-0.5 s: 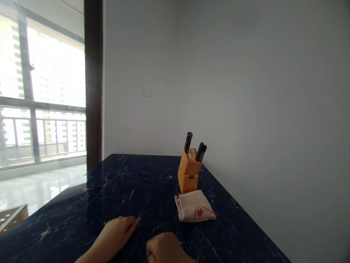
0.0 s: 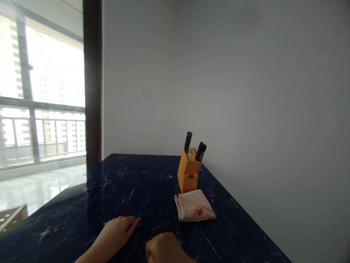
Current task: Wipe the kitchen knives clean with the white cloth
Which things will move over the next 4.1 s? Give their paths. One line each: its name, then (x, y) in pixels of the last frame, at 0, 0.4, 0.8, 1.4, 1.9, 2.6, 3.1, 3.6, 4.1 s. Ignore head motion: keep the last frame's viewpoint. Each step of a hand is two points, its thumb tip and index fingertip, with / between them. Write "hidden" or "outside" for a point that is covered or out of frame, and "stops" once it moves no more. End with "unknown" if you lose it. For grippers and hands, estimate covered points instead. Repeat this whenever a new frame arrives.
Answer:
wooden knife block: (189, 172) (189, 172) (189, 172) (189, 172) (189, 172) (189, 172) (189, 172) (188, 169) (163, 171)
left hand: (139, 218)/(134, 231) (140, 218)/(134, 232) (139, 218)/(134, 232) (140, 218)/(135, 232) (137, 213)/(134, 225) (143, 227)/(149, 203) (143, 223)/(148, 206) (142, 219)/(148, 208) (135, 212)/(139, 197)
right hand: (153, 256)/(147, 260) (153, 256)/(147, 259) (154, 255)/(146, 258) (162, 230)/(153, 224) (148, 238)/(156, 210) (148, 237)/(158, 209) (189, 184)/(200, 174) (183, 177)/(196, 168) (159, 179)/(172, 168)

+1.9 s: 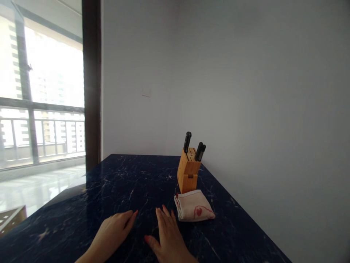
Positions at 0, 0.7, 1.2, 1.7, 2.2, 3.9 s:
wooden knife block: (189, 172) (189, 172) (189, 172) (187, 169) (163, 171) (117, 176)
left hand: (136, 213)/(133, 225) (143, 227)/(149, 203) (142, 224)/(148, 206) (142, 220)/(148, 208) (135, 213)/(139, 198) (104, 205)/(100, 188)
right hand: (147, 239)/(156, 210) (147, 238)/(157, 210) (188, 184)/(200, 174) (183, 177)/(196, 168) (159, 179)/(171, 168) unknown

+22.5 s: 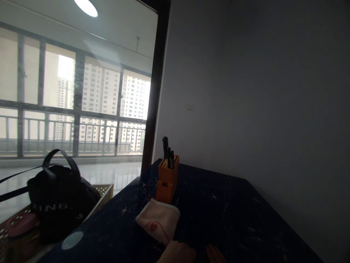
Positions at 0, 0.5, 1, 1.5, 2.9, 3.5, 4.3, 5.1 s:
wooden knife block: (168, 180) (168, 180) (168, 179) (168, 179) (181, 184) (214, 191) (226, 196) (225, 198)
white cloth with red heart: (158, 221) (158, 221) (158, 221) (158, 221) (183, 232) (222, 243) (232, 248) hidden
left hand: (191, 258)/outside (162, 200)/(164, 204) (156, 186)/(160, 182) (159, 189)/(160, 182) (182, 196)/(175, 179) (215, 206)/(202, 183) (217, 216)/(208, 192) (206, 239)/(202, 245)

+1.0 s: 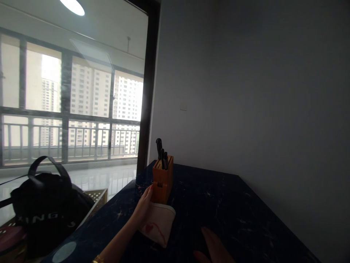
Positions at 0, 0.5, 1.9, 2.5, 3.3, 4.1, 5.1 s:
wooden knife block: (163, 180) (163, 180) (176, 184) (207, 189) (218, 192) stops
white cloth with red heart: (156, 223) (156, 223) (178, 230) (215, 237) (225, 240) hidden (250, 246)
left hand: (151, 187)/(155, 184) (154, 190)/(155, 183) (177, 195)/(170, 180) (209, 202)/(196, 181) (211, 212)/(202, 189) (200, 234)/(197, 240) (198, 249)/outside

